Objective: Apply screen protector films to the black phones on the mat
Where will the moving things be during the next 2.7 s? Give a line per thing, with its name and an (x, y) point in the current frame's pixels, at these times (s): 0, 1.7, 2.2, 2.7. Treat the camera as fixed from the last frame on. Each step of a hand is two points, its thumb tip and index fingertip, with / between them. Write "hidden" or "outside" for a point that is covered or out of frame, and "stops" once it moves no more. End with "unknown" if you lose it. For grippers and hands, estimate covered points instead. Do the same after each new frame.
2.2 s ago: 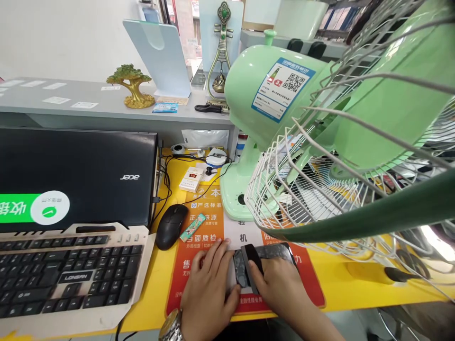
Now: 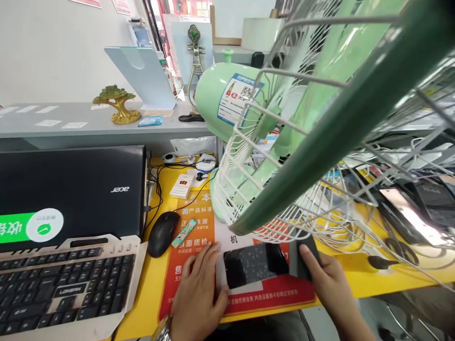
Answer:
gray and black squeegee card: (303, 258) (311, 230) stops
right hand: (298, 247)/(310, 273) (311, 244)/(307, 231) (313, 247)/(307, 239) (310, 248)/(302, 244)

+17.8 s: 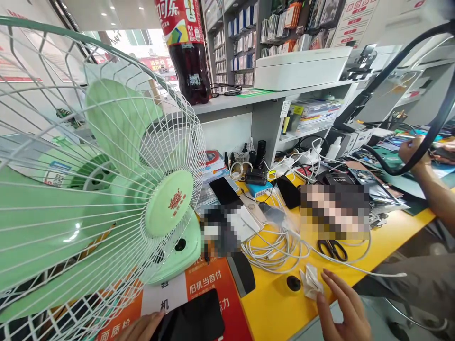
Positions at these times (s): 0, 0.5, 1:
right hand: (320, 294)/(322, 277) (326, 290)/(335, 273) (327, 291)/(334, 274)

